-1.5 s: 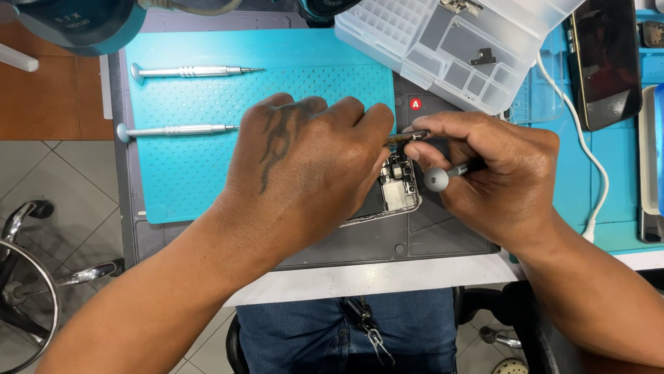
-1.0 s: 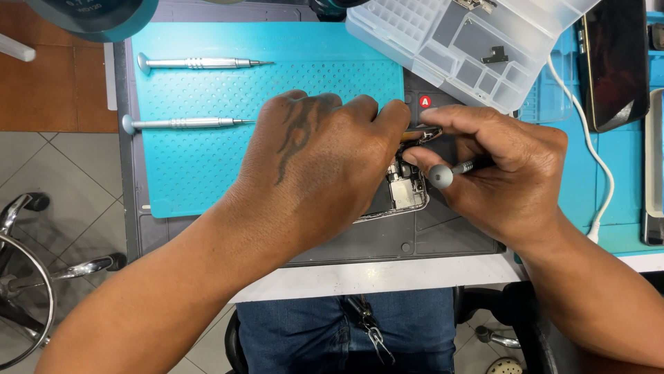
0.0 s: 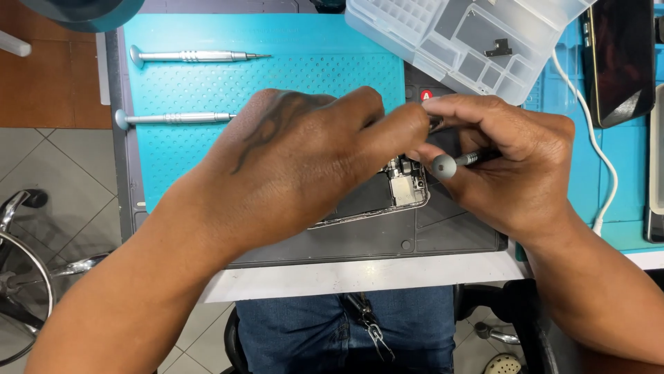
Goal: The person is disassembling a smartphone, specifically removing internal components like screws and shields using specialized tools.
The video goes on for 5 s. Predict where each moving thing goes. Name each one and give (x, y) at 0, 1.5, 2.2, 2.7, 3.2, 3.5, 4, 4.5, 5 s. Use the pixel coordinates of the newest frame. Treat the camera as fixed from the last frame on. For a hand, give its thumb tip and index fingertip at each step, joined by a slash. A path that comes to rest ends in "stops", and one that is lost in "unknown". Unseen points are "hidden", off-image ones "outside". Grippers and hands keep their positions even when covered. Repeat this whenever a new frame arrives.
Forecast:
grey precision screwdriver: (464, 160) (472, 255) (460, 246) (455, 237) (458, 237) (461, 237) (456, 232) (463, 233) (530, 266)
opened smartphone with black screen: (396, 177) (429, 147) (434, 150) (431, 147) hidden hidden hidden (402, 184) (392, 176)
left hand: (351, 131)/(402, 114) (381, 154)/(380, 182) (394, 154)/(391, 174) (391, 133)/(381, 182) (390, 137)/(384, 178) (395, 140)/(392, 172) (384, 134)/(391, 162) (352, 126)/(370, 151) (336, 141)/(389, 119)
right hand: (412, 143)/(430, 102) (427, 211)/(446, 202) (414, 206)/(431, 193) (416, 200)/(431, 190) (419, 198)/(432, 188) (429, 198)/(443, 190) (415, 194)/(431, 195) (419, 203)/(440, 201) (498, 232)/(483, 200)

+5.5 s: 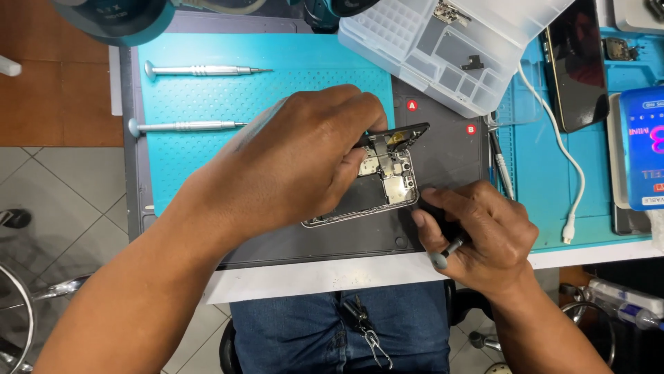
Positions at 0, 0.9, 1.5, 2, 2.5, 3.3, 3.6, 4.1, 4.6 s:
grey precision screwdriver: (452, 247) (446, 255) (448, 252) (488, 300) (403, 259) (381, 231) stops
opened smartphone with black screen: (378, 175) (363, 170) (363, 170) (366, 168) stops
left hand: (354, 154)/(369, 142) (324, 166)/(335, 137) (307, 161)/(334, 141) (300, 160)/(327, 144) (299, 166)/(328, 151) (303, 166)/(330, 149) (304, 167)/(331, 150) (304, 166)/(323, 154) (308, 168)/(324, 153)
right hand: (421, 210)/(430, 194) (417, 211)/(422, 199) (422, 207)/(426, 202) (465, 258)/(443, 222) (373, 247)/(382, 226) (348, 210)/(362, 206) stops

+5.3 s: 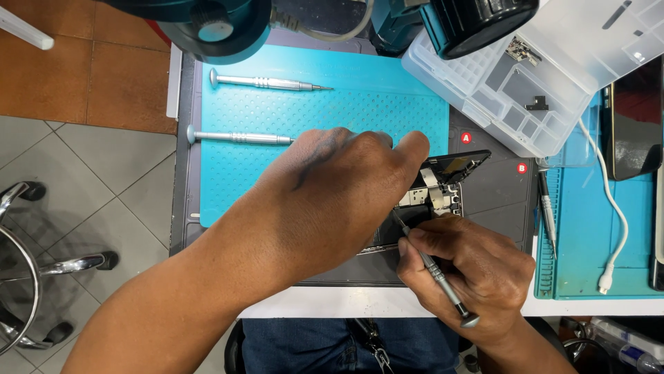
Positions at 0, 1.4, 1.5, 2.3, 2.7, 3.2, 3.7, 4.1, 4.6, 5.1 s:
grey precision screwdriver: (434, 270) (434, 272) (434, 272) (428, 271) (429, 271) (436, 270) (437, 267) (432, 267) (467, 291) (502, 295)
left hand: (352, 188)/(384, 183) (359, 198)/(389, 177) (360, 198)/(388, 178) (353, 191)/(382, 177) (351, 189)/(382, 179) (354, 188)/(384, 176) (354, 192)/(383, 174) (355, 192)/(382, 178) (354, 193)/(384, 182) (375, 193)/(386, 170)
right hand: (400, 242)/(417, 243) (402, 239)/(414, 240) (402, 239)/(414, 240) (397, 243)/(412, 244) (396, 241)/(408, 246) (403, 239)/(416, 246) (403, 240)/(415, 245) (399, 240)/(413, 247) (432, 255)/(454, 263) (474, 260)/(492, 268)

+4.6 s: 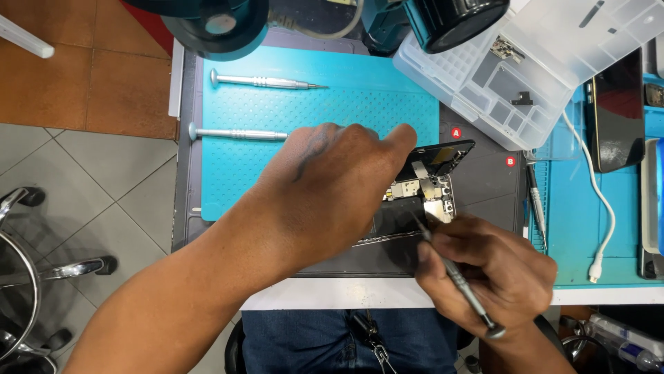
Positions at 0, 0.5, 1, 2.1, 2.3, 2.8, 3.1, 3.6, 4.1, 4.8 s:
grey precision screwdriver: (456, 276) (492, 281) (469, 285) (425, 262) (425, 262) (537, 306) (478, 271) (465, 262) stops
opened smartphone with black screen: (410, 190) (411, 190) (410, 189) (411, 191) (411, 190) (428, 195) (440, 201) (436, 193) stops
left hand: (348, 187)/(375, 175) (367, 187)/(377, 164) (360, 176)/(373, 169) (349, 189)/(377, 173) (349, 187)/(379, 174) (355, 175)/(410, 158) (388, 175)/(437, 172) (394, 196)/(400, 211) (402, 195)/(398, 210) (404, 194)/(399, 203)
right hand: (423, 243)/(444, 251) (464, 249)/(482, 256) (433, 256)/(455, 255) (396, 231)/(410, 239) (396, 233)/(410, 237) (538, 248)/(501, 240) (450, 226)/(455, 201) (446, 219)/(440, 201) (441, 220)/(437, 198) (441, 222)/(437, 195)

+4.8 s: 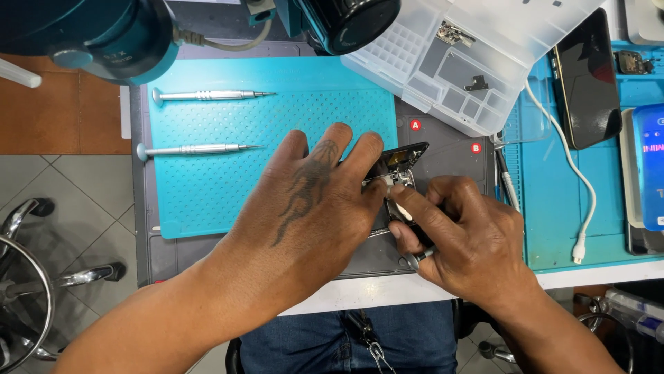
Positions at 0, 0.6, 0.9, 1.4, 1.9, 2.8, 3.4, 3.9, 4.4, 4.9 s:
grey precision screwdriver: (422, 256) (424, 253) (425, 254) (439, 254) (418, 239) (425, 255) (423, 247) (420, 249) (438, 249) outside
left hand: (356, 191)/(352, 200) (356, 189)/(344, 208) (348, 190)/(347, 207) (350, 189)/(355, 201) (347, 190)/(349, 208) (360, 198)/(345, 210) (354, 198)/(339, 210) (358, 188)/(355, 206) (375, 228)/(374, 188) (374, 247)/(369, 194)
right hand: (401, 216)/(395, 188) (397, 220)/(391, 188) (398, 221)/(391, 191) (400, 222)/(413, 184) (422, 195)/(392, 189) (388, 239)/(384, 191) (379, 240)/(392, 196) (379, 238)/(393, 198) (391, 251)/(409, 200) outside

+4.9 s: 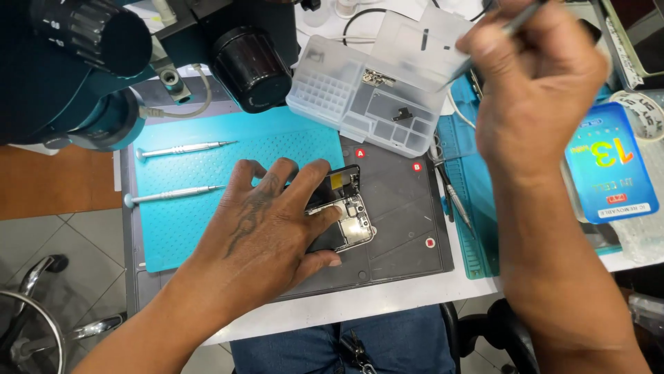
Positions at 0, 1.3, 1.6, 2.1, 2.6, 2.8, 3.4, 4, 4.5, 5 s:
grey precision screwdriver: (496, 39) (453, 100) (445, 180) (444, 189) (449, 181) (465, 185) (469, 209) (461, 207) stops
tiny silver screws: hidden (398, 159) (397, 208) stops
left hand: (334, 262)/(323, 215) (327, 235)/(316, 221) (339, 250)/(310, 223) (334, 258)/(317, 219) (332, 258)/(318, 216) (333, 258)/(319, 214) (333, 259)/(320, 216) (333, 258)/(318, 216) (334, 257)/(325, 211) (333, 256)/(324, 212)
right hand: (471, 27)/(490, 17) (435, 114)/(451, 88) (447, 181)/(501, 137) (423, 202)/(441, 187) (407, 208)/(453, 172) (441, 198)/(469, 174) (448, 215)/(506, 185) (442, 214)/(494, 185) (443, 211)/(496, 180) (441, 212)/(491, 185)

